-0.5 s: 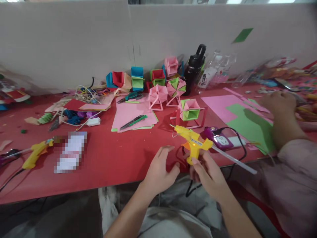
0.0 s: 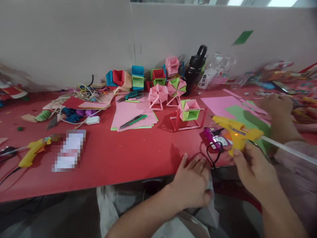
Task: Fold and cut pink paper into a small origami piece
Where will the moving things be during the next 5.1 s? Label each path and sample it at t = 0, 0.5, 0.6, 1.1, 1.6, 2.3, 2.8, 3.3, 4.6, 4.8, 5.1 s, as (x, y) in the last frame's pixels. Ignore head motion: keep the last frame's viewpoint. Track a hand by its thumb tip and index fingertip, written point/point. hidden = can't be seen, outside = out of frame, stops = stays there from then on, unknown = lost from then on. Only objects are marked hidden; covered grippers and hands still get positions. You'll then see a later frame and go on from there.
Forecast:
yellow hot glue gun: (239, 134) (193, 141) (197, 139) (204, 134) (204, 135) (201, 138) (194, 140) (194, 141) (199, 139) stops
green utility knife: (134, 122) (134, 122) (134, 122) (134, 122) (134, 122) (134, 122) (134, 122) (134, 122) (137, 118) (134, 120) (130, 116)
right hand: (230, 152)/(230, 151) (201, 153)/(197, 149) (203, 151)/(200, 146) (208, 147)/(206, 143) (209, 149)/(206, 146) (208, 152)/(202, 146) (201, 150)/(196, 143) (201, 154)/(200, 146) (148, 143)/(147, 144) (139, 121)/(138, 123) (147, 118)/(147, 119)

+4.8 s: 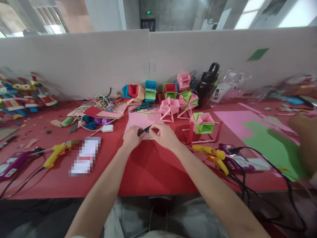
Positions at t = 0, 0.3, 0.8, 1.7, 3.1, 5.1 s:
green utility knife: (146, 130) (142, 127) (158, 124) (159, 127) (163, 121) (117, 116)
left hand: (144, 133)/(143, 132) (142, 130)/(140, 129) (135, 125)/(134, 121) (127, 128)/(128, 129) (136, 136)/(142, 131) (133, 127)/(133, 125)
right hand: (152, 133)/(151, 135) (159, 130)/(159, 130) (163, 124)/(164, 127) (166, 128)/(163, 127) (169, 122)/(168, 121) (152, 135)/(151, 131)

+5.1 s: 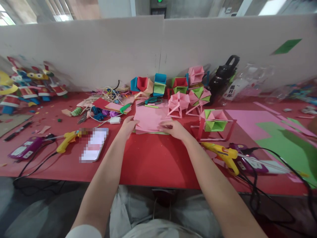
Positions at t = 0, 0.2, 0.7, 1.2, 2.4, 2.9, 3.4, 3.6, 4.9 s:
large pink paper sheet: (151, 118) (151, 118) (151, 118) (154, 120) (155, 132) stops
multicolored paper Ferris wheel with cream stand: (142, 86) (142, 86) (142, 86) (142, 86) (142, 95) (143, 90) (142, 82) (137, 83) (137, 83)
teal-handled scissors: (151, 100) (151, 100) (151, 100) (151, 100) (151, 100) (151, 100) (151, 100) (151, 100) (160, 108)
left hand: (140, 120)/(140, 118) (140, 119)/(140, 121) (151, 133)/(152, 125) (139, 130)/(143, 126) (145, 107)/(139, 107) (138, 98)/(138, 99) (140, 84)/(142, 82) (140, 90)/(142, 89) (155, 111)/(150, 106)
right hand: (160, 130)/(158, 126) (159, 130)/(158, 125) (163, 120)/(158, 119) (167, 132)/(160, 133) (166, 155)/(159, 154) (166, 154)/(160, 156) stops

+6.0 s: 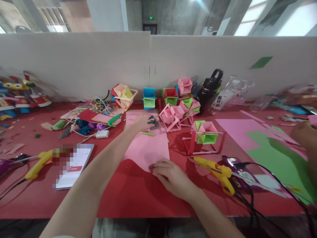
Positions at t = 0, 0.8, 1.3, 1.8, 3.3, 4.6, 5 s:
large pink paper sheet: (148, 147) (145, 147) (145, 146) (145, 144) (141, 152) (141, 164) (141, 164)
teal-handled scissors: (151, 122) (151, 116) (110, 106) (108, 115) (102, 118) stops
small folded pink paper piece: hidden hidden (145, 127) (145, 127) (136, 129) (150, 138) (151, 143)
left hand: (153, 126)/(152, 121) (154, 124)/(150, 115) (113, 114)/(108, 108) (117, 118)/(108, 115) (131, 121)/(137, 118) (145, 142)/(149, 132) (149, 145)/(150, 133)
right hand: (155, 173)/(151, 180) (155, 172)/(151, 179) (156, 172)/(150, 177) (155, 173)/(152, 180) (154, 184)/(149, 186) (152, 142)/(152, 137) (157, 139)/(153, 136)

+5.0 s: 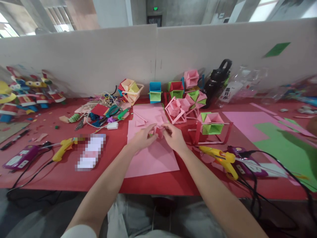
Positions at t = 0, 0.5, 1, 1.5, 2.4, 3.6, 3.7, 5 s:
large pink paper sheet: (151, 149) (151, 149) (151, 149) (151, 149) (150, 145) (161, 117) (161, 121) (153, 123)
small folded pink paper piece: (159, 132) (160, 137) (159, 137) hidden hidden (181, 144) (181, 144) hidden
small folded pink paper piece: (140, 122) (140, 122) (136, 123) (122, 126) stops
green rolled paper stick: (145, 135) (145, 135) (145, 135) (145, 135) (124, 129) hidden hidden (117, 134)
left hand: (156, 135)/(157, 125) (140, 125)/(140, 120) (137, 125)/(139, 122) (122, 124)/(126, 125) (126, 130)/(123, 131) unknown
right hand: (164, 130)/(161, 127) (164, 134)/(159, 132) (164, 134)/(159, 133) (174, 129)/(168, 130) (165, 130)/(164, 127) (181, 118)/(183, 114) (178, 119)/(179, 116) (158, 133)/(166, 113)

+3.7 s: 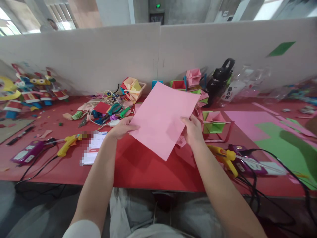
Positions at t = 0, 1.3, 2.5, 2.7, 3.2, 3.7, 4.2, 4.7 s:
large pink paper sheet: (163, 118) (155, 120) (154, 131) stops
left hand: (141, 128)/(142, 122) (148, 118)/(148, 118) (135, 111)/(136, 106) (134, 112)/(135, 106) (133, 111)/(133, 107) (133, 111)/(134, 107) (132, 112)/(133, 108) (136, 113)/(136, 109)
right hand: (180, 118)/(180, 114) (160, 131)/(168, 111) (157, 137)/(159, 125) stops

